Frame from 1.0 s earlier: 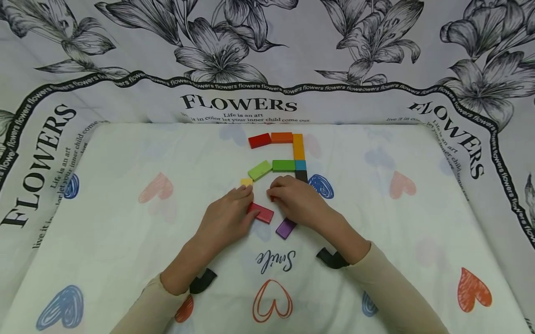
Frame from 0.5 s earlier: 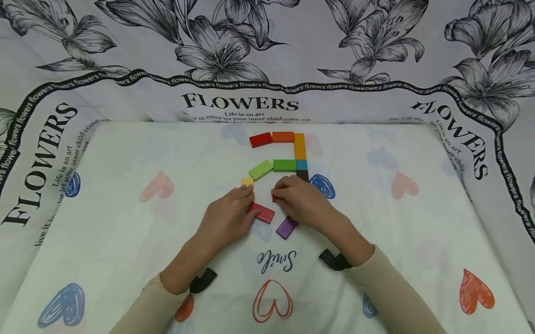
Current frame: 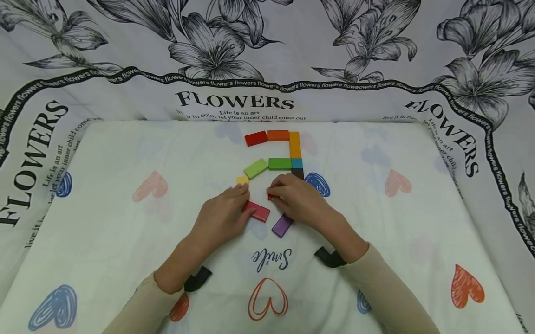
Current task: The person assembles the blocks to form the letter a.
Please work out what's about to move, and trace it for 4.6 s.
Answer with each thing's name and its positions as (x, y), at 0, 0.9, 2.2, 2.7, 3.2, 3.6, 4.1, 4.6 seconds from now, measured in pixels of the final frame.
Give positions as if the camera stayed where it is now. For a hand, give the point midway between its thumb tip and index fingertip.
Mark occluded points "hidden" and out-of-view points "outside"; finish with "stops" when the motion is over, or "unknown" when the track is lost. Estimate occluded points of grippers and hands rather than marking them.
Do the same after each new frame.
small red block: (272, 196) (290, 196) (297, 200) stops
right hand: (263, 198) (281, 200) (290, 203) (292, 203) (293, 202) (292, 204) (278, 226) (274, 229)

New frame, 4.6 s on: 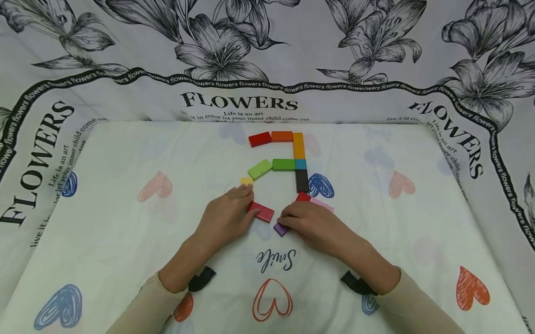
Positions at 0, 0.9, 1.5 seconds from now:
purple block: (283, 227) (281, 216) (281, 216)
right hand: (278, 229) (276, 217) (277, 216)

